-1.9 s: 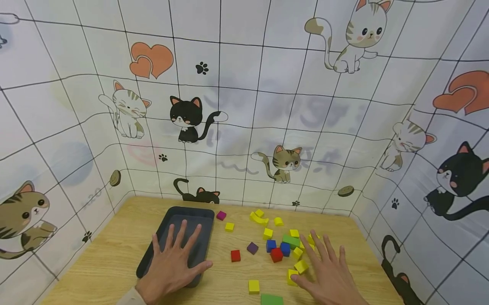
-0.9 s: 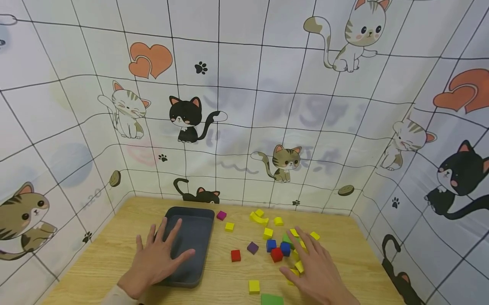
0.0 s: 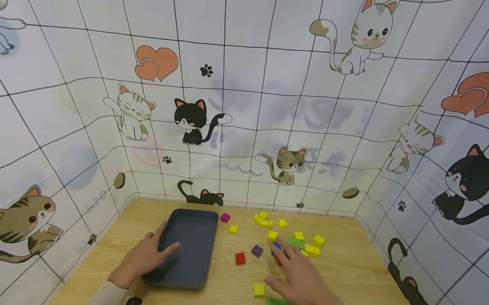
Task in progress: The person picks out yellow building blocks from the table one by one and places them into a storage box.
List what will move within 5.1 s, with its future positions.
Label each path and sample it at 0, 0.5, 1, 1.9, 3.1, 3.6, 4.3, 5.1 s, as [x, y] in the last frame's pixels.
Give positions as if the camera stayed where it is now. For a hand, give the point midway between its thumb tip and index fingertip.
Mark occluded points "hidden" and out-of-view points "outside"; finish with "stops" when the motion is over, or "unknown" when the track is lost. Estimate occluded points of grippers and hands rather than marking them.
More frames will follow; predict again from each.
yellow cube block: [259, 290] [259, 290] [259, 290] [257, 289] [187, 266] [181, 271] stops
left hand: [174, 232] [169, 235] [166, 233] stops
right hand: [268, 259] [260, 270] [254, 287] [254, 295] [185, 270] [182, 264] [214, 232] [230, 233]

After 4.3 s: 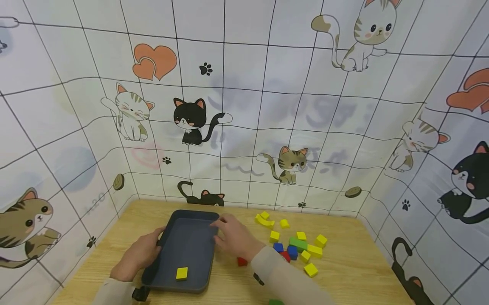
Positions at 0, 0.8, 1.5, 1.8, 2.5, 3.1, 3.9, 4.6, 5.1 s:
yellow cube block: [233, 230] [232, 231] [231, 232] [229, 231] [202, 239] [173, 258] stops
right hand: [215, 233] [232, 234] [230, 235] [227, 234] [202, 243] [173, 258] [199, 240] [243, 223] [261, 221]

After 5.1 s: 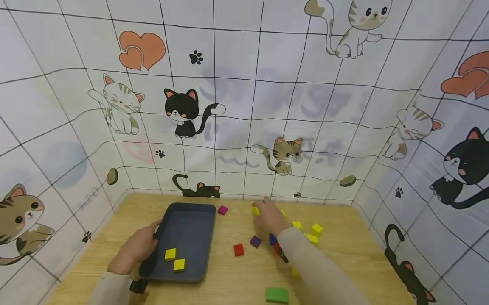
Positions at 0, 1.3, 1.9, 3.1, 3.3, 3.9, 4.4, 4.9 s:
yellow arch block: [256, 212] [254, 214] [249, 215] [213, 221] [206, 222] [188, 234] [186, 241] [188, 249]
right hand: [256, 212] [257, 215] [251, 215] [215, 222] [208, 224] [191, 237] [187, 242] [189, 238]

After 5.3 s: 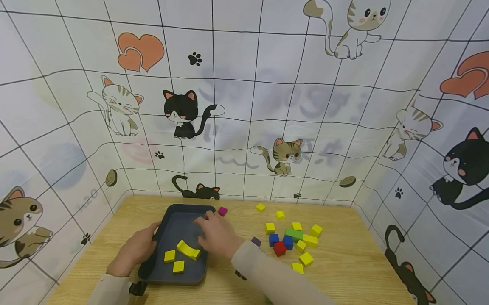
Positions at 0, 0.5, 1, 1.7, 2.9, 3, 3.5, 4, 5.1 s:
yellow cube block: [261, 208] [261, 208] hidden hidden hidden hidden hidden [232, 218] [198, 235]
right hand: [200, 231] [222, 218] [242, 212] [251, 211] [252, 222] [251, 223] [246, 220] [232, 223] [199, 239]

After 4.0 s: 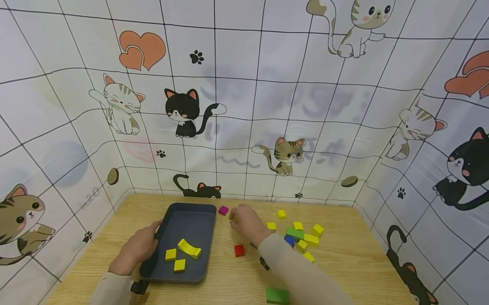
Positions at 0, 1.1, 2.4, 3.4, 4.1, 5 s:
yellow cube block: [233, 218] [199, 234] [201, 242] stops
right hand: [233, 222] [200, 238] [216, 233] [265, 228] [266, 231] [259, 227]

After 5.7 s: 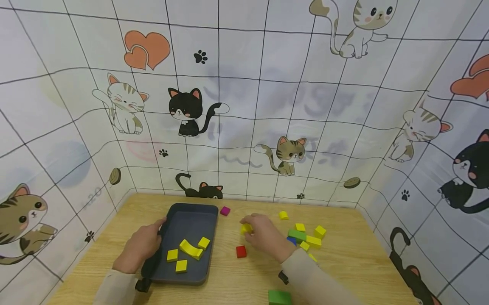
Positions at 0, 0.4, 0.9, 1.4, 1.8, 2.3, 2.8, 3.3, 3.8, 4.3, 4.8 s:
yellow cube block: [246, 229] [235, 232] [223, 237] [203, 252] [197, 266] [191, 271] stops
right hand: [245, 230] [235, 234] [222, 239] [204, 253] [196, 264] [202, 259] [230, 241] [261, 231] [289, 226] [311, 224] [317, 226]

